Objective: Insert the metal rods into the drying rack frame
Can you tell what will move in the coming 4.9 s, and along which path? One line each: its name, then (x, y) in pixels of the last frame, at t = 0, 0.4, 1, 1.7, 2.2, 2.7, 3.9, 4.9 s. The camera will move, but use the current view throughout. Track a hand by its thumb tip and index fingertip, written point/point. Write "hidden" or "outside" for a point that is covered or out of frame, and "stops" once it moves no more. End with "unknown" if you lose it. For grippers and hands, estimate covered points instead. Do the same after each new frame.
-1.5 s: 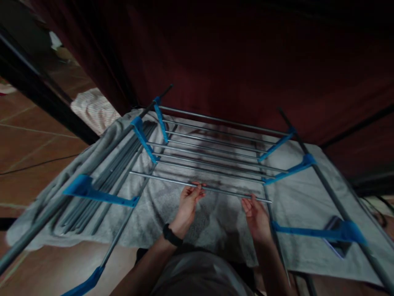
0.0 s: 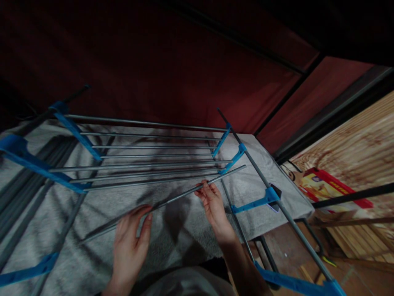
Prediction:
gray metal rod: (174, 199) (177, 205) (188, 176) (180, 148) (135, 133) (126, 125) (147, 201) (158, 202)
left hand: (152, 217)/(153, 211) (164, 226)/(161, 216) (172, 212)/(169, 209) (157, 206)/(157, 205) (154, 200)/(153, 197) (152, 199)/(152, 195) (128, 203)/(121, 209) (139, 204)/(128, 214)
right hand: (205, 184)/(205, 185) (204, 181)/(203, 184) (178, 194)/(175, 190) (181, 181)/(181, 172) (176, 189)/(177, 182) (174, 187)/(175, 179) (210, 194)/(205, 191) (218, 192)/(220, 196)

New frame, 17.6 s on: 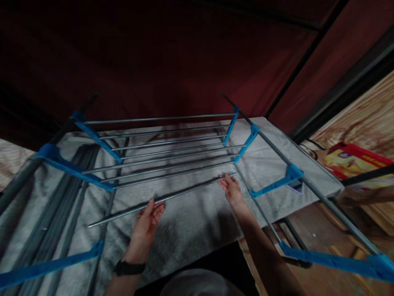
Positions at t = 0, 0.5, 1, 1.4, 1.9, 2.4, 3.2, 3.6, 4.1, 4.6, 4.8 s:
gray metal rod: (172, 196) (174, 193) (176, 191) (174, 192) (173, 193) (180, 191) (187, 189) stops
left hand: (155, 200)/(154, 204) (153, 204)/(151, 200) (157, 201)/(153, 200) (148, 204)/(147, 200) (147, 202)/(142, 201) (135, 202)/(132, 202) (128, 199)/(125, 209) (138, 199)/(136, 204) (145, 199)/(138, 207) (145, 198)/(139, 206) (145, 198)/(140, 203)
right hand: (224, 174)/(228, 179) (225, 171)/(229, 178) (227, 171)/(229, 177) (227, 175)/(228, 175) (230, 174)/(231, 176) (236, 175)/(235, 176) (238, 177)/(240, 176) (237, 177)/(239, 176) (236, 177)/(241, 179) (236, 176)/(239, 178) (235, 177)/(238, 176)

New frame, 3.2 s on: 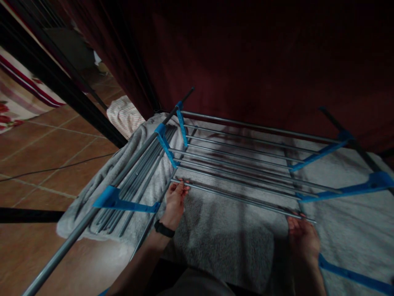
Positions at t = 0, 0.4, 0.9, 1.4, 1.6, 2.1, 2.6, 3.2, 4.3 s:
left hand: (186, 181)/(180, 187) (193, 185)/(188, 187) (197, 188)/(189, 190) (198, 187)/(190, 190) (198, 187)/(192, 188) (196, 188)/(190, 186) (192, 183)/(189, 185) (179, 178)/(173, 176) (181, 177)/(178, 180)
right hand: (299, 219)/(303, 218) (298, 219)/(301, 218) (298, 218)/(303, 223) (299, 218)/(301, 222) (298, 218)/(301, 218) (299, 216)/(299, 214) (301, 215)/(300, 218) (299, 217)/(300, 216) (302, 219)/(308, 226)

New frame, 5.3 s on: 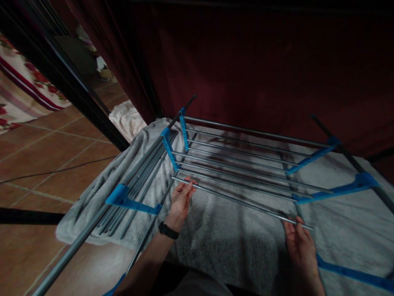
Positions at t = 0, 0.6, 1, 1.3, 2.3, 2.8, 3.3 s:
gray metal rod: (234, 200) (233, 200) (229, 198) stops
left hand: (192, 183)/(189, 180) (195, 185)/(189, 180) (196, 187)/(190, 183) (197, 187)/(191, 183) (194, 183)/(187, 188) (189, 181)/(187, 185) (185, 183)/(183, 184)
right hand: (297, 222)/(298, 221) (295, 221)/(299, 219) (293, 219)/(296, 217) (292, 217)/(295, 216) (289, 207)/(290, 216) (283, 205)/(283, 209) (283, 207)/(284, 211)

